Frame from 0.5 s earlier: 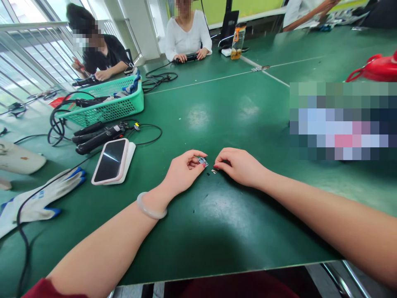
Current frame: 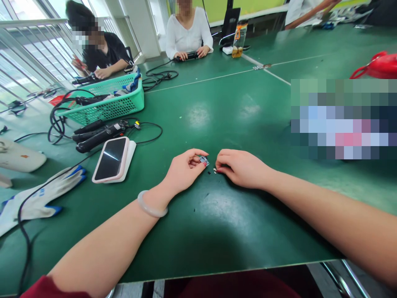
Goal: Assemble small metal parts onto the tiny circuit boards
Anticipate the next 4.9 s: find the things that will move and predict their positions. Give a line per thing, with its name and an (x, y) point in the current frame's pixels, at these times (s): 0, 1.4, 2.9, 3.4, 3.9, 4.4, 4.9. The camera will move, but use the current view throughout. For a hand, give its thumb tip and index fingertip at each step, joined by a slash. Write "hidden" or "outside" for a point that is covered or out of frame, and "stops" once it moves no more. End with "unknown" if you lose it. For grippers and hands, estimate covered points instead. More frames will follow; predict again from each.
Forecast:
left hand: (207, 164)/(207, 156) (207, 165)/(207, 156) (205, 160)/(202, 156) (203, 158)/(199, 153) (203, 158)/(200, 154) (204, 165)/(202, 159) (213, 173)/(207, 165)
right hand: (218, 168)/(220, 173) (217, 172)/(218, 175) (206, 169)/(210, 173) (208, 170)/(208, 174) (209, 172)/(210, 174) (212, 168)/(213, 172) (213, 164)/(212, 169)

